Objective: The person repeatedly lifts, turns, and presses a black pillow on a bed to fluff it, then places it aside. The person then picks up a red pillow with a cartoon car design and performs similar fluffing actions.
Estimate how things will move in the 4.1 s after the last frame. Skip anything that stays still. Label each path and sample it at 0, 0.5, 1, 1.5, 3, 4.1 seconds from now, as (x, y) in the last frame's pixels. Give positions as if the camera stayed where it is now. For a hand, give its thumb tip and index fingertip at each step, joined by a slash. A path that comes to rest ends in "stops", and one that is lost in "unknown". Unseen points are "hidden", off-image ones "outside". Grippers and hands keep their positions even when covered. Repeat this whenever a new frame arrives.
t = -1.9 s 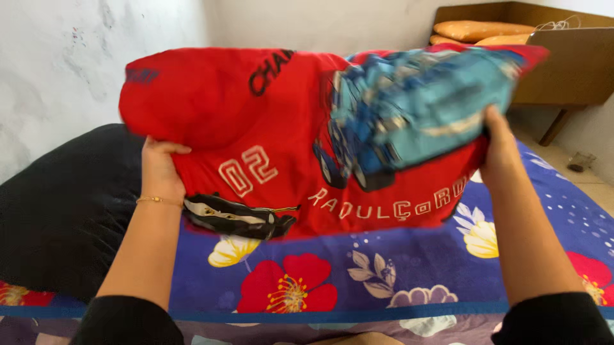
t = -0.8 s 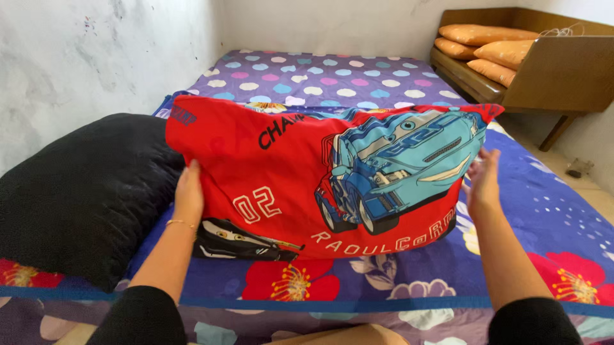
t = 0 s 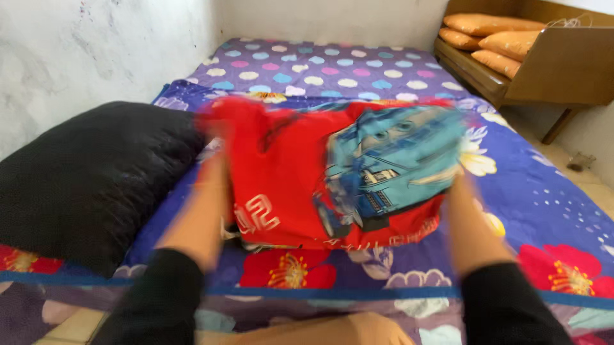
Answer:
red pillow with cartoon car print: (331, 174) (326, 179) (320, 166) (324, 170) (330, 183) (320, 194)
left hand: (215, 128)/(230, 124) (187, 151)/(208, 143) (192, 141)/(211, 139) (262, 155)/(263, 157) (339, 114)/(321, 82) (296, 162)/(280, 143)
right hand: (455, 127)/(440, 126) (502, 133)/(469, 126) (503, 172)/(464, 168) (418, 142)/(414, 130) (372, 70)/(384, 48) (360, 118)/(385, 106)

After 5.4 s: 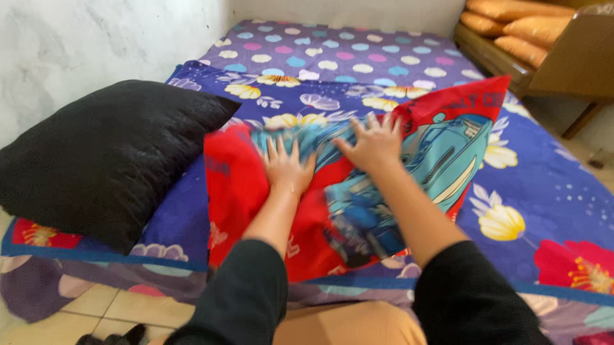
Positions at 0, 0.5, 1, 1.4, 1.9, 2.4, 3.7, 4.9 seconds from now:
red pillow with cartoon car print: (336, 194) (330, 200) (337, 205) (348, 150) (332, 201) (333, 201) (328, 202) (334, 203)
left hand: (318, 152)/(297, 135) (341, 133)/(319, 106) (270, 152)/(231, 145) (246, 94)/(226, 85) (231, 162)/(211, 157) (330, 181)/(317, 155) (305, 199)/(289, 172) (232, 144)/(215, 129)
right hand: (335, 141)/(353, 116) (390, 157)/(405, 144) (408, 159)/(439, 143) (463, 85)/(491, 66) (450, 169)/(463, 154) (342, 171)/(355, 148) (363, 150)/(375, 131) (428, 143)/(444, 134)

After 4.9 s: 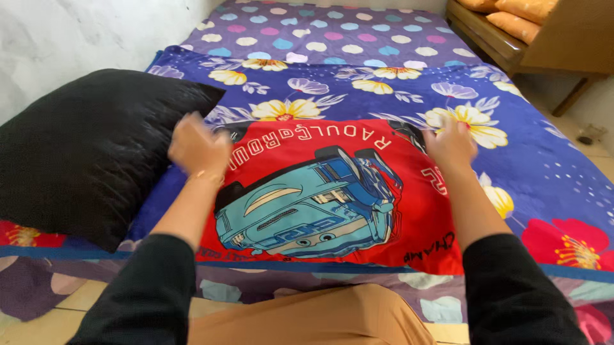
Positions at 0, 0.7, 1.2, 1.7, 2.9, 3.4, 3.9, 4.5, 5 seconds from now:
red pillow with cartoon car print: (328, 194) (326, 204) (333, 144) (339, 210) (336, 195) (306, 172) (321, 201) (346, 192) (337, 209)
left hand: (221, 135)/(202, 119) (238, 159)/(204, 160) (232, 108)/(222, 87) (199, 200)/(206, 195) (249, 169)/(220, 155) (308, 168)/(285, 141) (278, 180)/(256, 157) (247, 145)/(221, 134) (318, 182)/(309, 155)
right hand: (423, 130)/(439, 120) (423, 158)/(442, 152) (463, 105)/(456, 109) (485, 166)/(462, 191) (423, 139)/(446, 130) unknown

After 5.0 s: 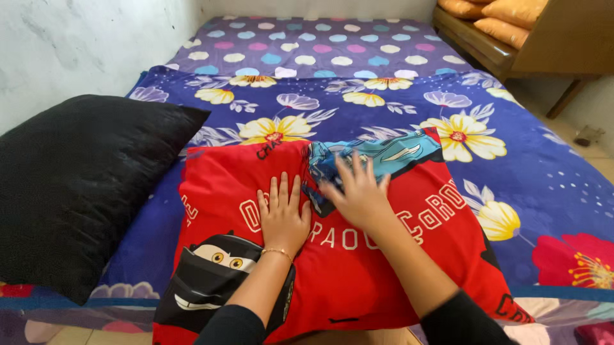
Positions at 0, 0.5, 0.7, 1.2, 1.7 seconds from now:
left hand: (306, 208)/(295, 180) (285, 205)/(263, 182) (239, 192)/(208, 185) (285, 192)/(265, 168) (271, 204)/(239, 179)
right hand: (321, 188)/(334, 156) (350, 178)/(361, 159) (427, 174)/(441, 163) (373, 184)/(384, 163) (378, 181)/(398, 158)

